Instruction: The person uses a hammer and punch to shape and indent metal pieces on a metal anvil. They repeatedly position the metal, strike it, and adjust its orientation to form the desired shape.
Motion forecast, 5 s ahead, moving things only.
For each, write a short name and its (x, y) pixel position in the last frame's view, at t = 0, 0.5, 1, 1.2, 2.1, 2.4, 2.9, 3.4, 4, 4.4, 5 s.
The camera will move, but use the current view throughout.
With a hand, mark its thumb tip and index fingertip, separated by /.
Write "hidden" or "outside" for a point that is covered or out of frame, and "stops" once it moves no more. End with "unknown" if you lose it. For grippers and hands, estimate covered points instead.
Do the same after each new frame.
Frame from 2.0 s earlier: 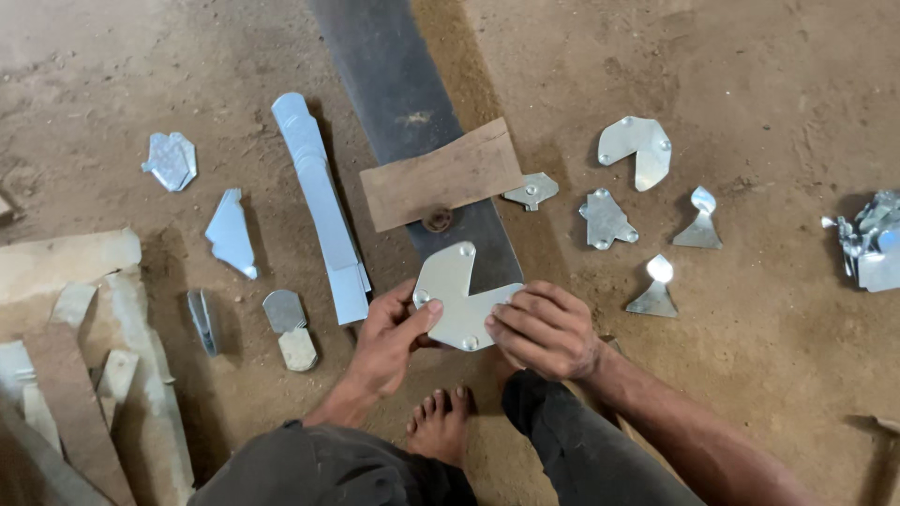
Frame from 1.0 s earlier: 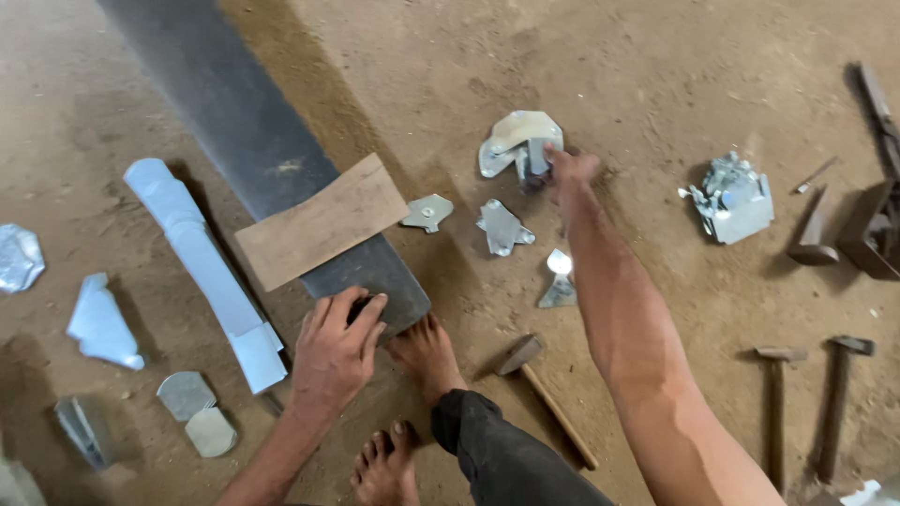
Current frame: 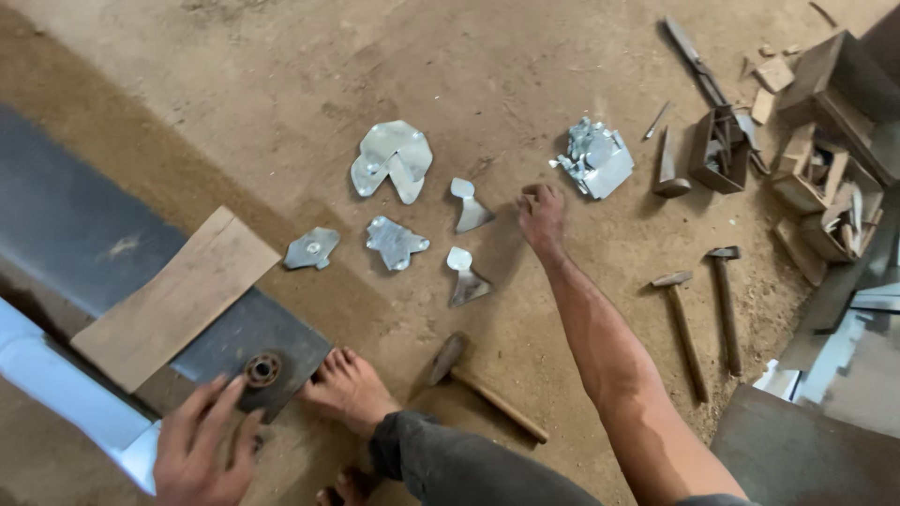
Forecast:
thin brown wooden board: (177, 298) (177, 298) (177, 298) (177, 298) (177, 298) (177, 298) (200, 274) (181, 493) outside stops
stack of notched metal plates with lobed tabs: (595, 157) (598, 154) (604, 161) (636, 160) (537, 274) (536, 272) (548, 277) (384, 282) (132, 302) (138, 310) (130, 309)
right hand: (516, 193)/(523, 185) (563, 157)/(583, 119) (567, 150)/(575, 142) (617, 151)/(622, 143) (550, 264)/(558, 235) (534, 271)/(563, 246) (546, 285)/(564, 263) (401, 304)/(409, 278) (182, 311)/(190, 269) (173, 319)/(200, 288) (169, 319)/(187, 292)

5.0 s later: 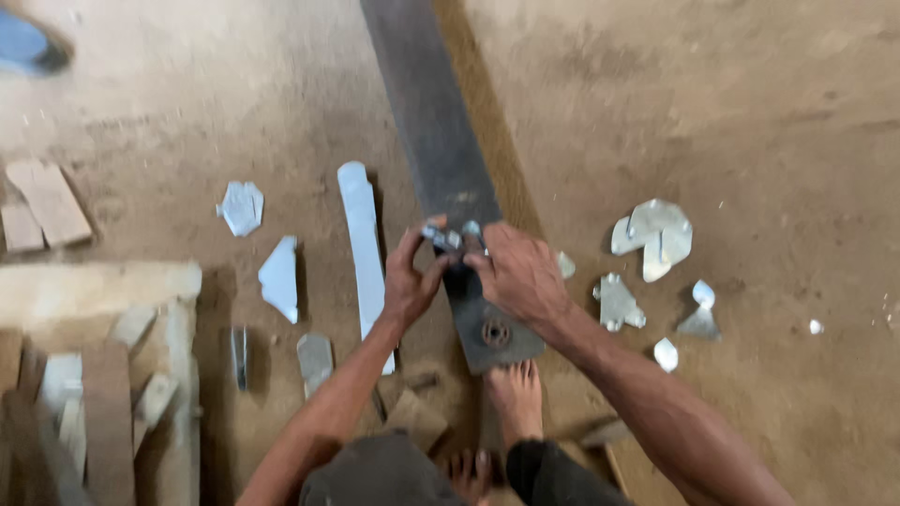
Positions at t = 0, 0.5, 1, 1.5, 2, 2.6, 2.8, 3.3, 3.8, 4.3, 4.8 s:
stack of notched metal plates with lobed tabs: (453, 240) (448, 247) (438, 241) (440, 238) (442, 228) (440, 224) (440, 225) stops
large wooden-handled hammer: (607, 443) (607, 443) (605, 431) (593, 267) (509, 244) (583, 260) (517, 221) (644, 264) (534, 212) (552, 216) (488, 195)
left hand: (456, 256)/(441, 215) (442, 252)/(429, 235) (431, 245)/(418, 240) (436, 235)/(423, 232) (437, 237)/(417, 227) (435, 230)/(412, 222) (432, 232)/(414, 217) (432, 238)/(414, 225) (432, 238)/(405, 219) (435, 234)/(417, 222) (436, 234)/(417, 214)
right hand: (471, 260)/(492, 250) (487, 248)/(488, 250) (493, 370)/(494, 344) (544, 326)/(549, 310) (561, 313)/(574, 325) (559, 294)/(575, 298) (568, 310)/(572, 310) (585, 300)/(587, 300) (573, 291)/(578, 299) (547, 275)/(557, 277) (539, 274)/(554, 276)

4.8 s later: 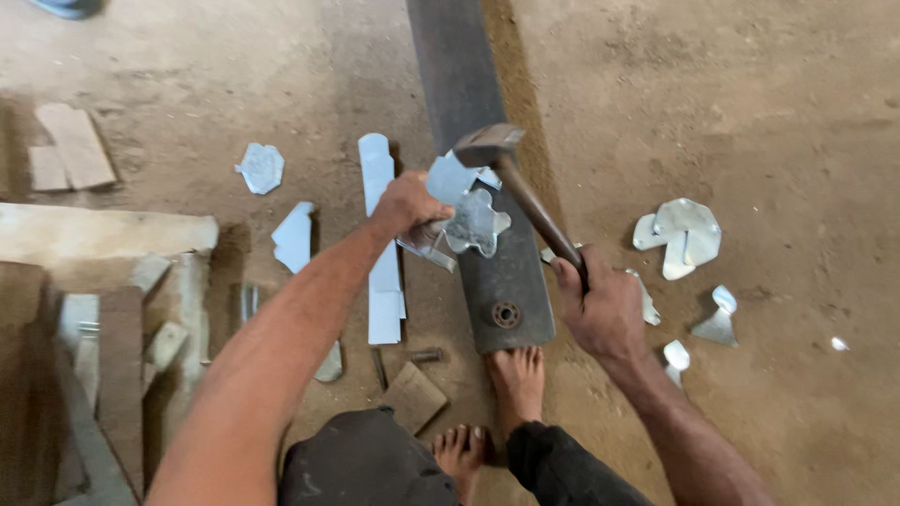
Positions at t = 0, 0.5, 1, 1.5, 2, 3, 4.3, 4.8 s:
large wooden-handled hammer: (510, 176) (507, 193) (533, 139) (490, 139) (524, 206) (517, 164) (602, 221) (555, 234)
right hand: (555, 260)/(571, 264) (559, 251)/(576, 254) (549, 227)/(566, 233) (536, 223)/(557, 233) (560, 263)/(579, 268) (567, 250)/(585, 259) (597, 301)/(606, 301) (595, 325)/(611, 329)

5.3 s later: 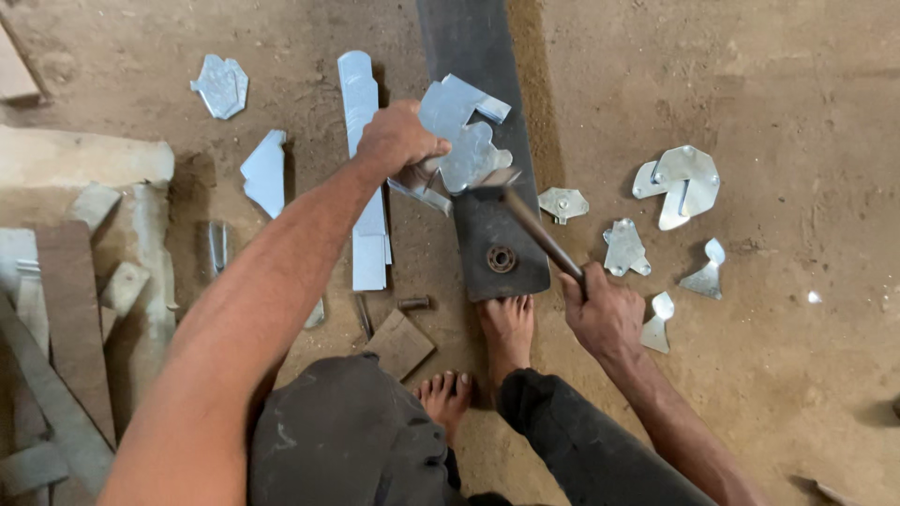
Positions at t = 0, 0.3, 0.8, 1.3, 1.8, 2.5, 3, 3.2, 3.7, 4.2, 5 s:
stack of notched metal plates with lobed tabs: (457, 142) (458, 144) (475, 165) (478, 164) (480, 163) (480, 163) (479, 163) (481, 162) (479, 161) (482, 162) (441, 175)
large wooden-handled hammer: (517, 208) (511, 202) (706, 232) (585, 218) (620, 212) (556, 233) (591, 259) (539, 221) (525, 197) (550, 234) hidden
left hand: (447, 152)/(419, 121) (448, 156)/(420, 129) (467, 153)/(442, 147) (470, 155)/(453, 145) (470, 153)/(448, 137) (471, 155)/(434, 132) (471, 151)/(451, 134) (473, 151)/(451, 132) (470, 156)/(431, 137) (473, 155)/(442, 135) (432, 160)/(425, 139)
right hand: (570, 288)/(592, 290) (566, 279)/(590, 281) (652, 315)/(624, 308) (586, 281)/(599, 296) (589, 280)/(593, 289) (565, 280)/(577, 286) (587, 302)/(583, 302) (571, 300)/(583, 309) (564, 275)/(580, 288) (587, 295)/(598, 303) (511, 266)/(523, 244)

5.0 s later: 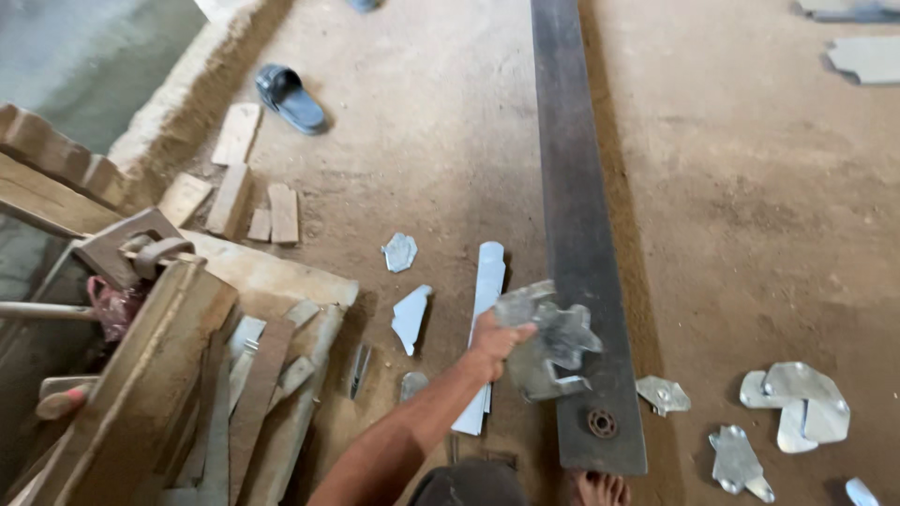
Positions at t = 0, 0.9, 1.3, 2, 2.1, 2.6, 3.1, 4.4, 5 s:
stack of notched metal plates with lobed tabs: (546, 342) (596, 340) (605, 344) (613, 347) (614, 346) (614, 345) (612, 346) (601, 342) (594, 339)
notched metal plate with lobed tab: hidden hidden hidden hidden hidden hidden hidden (644, 348) outside
left hand: (540, 328)/(537, 310) (608, 387)/(617, 299) (621, 376)/(617, 306) (618, 375)/(620, 303) (618, 374)/(620, 303) (617, 377)/(619, 303) (618, 372)/(615, 306) (613, 370)/(612, 308) (607, 373)/(606, 304)
right hand: (603, 449)/(617, 428) (590, 375)/(615, 332) (604, 377)/(614, 311) (619, 368)/(626, 309) (621, 368)/(627, 309) (620, 367)/(627, 309) (624, 365)/(630, 308) (676, 362)/(677, 350) outside

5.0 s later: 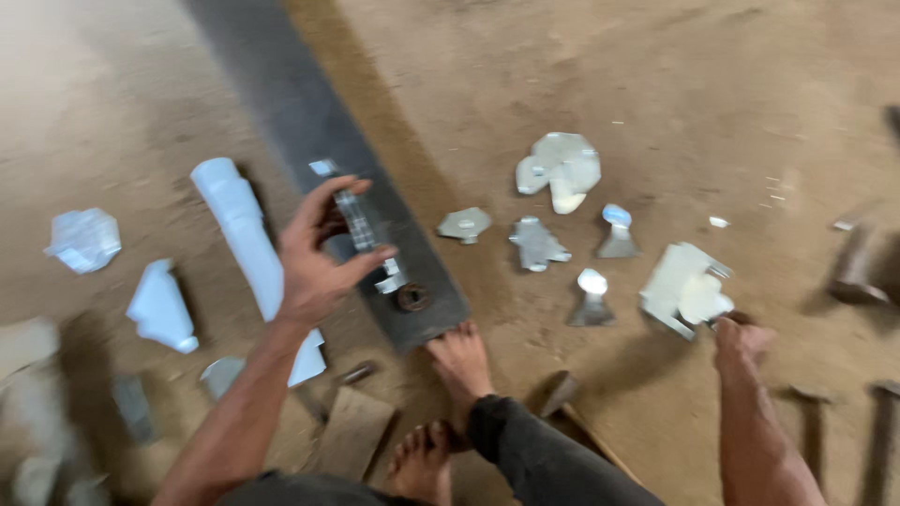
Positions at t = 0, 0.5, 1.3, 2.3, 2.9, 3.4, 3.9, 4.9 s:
thin brown wooden board: (350, 433) (350, 433) (362, 432) (384, 235) stops
stack of notched metal plates with lobed tabs: (359, 225) (337, 228) (489, 223) (491, 224) (387, 270) stops
left hand: (390, 253)/(350, 179) (379, 262)/(344, 177) (360, 476)/(327, 428) (427, 333)/(415, 296) (382, 326)/(343, 294) (394, 339)/(343, 292) stops
right hand: (738, 296)/(746, 289) (416, 292)/(412, 254) (538, 247)/(535, 248) (536, 251)/(536, 255) (445, 276)/(446, 256) (436, 288)/(442, 259) (431, 293)/(441, 264) (633, 303)/(643, 289)

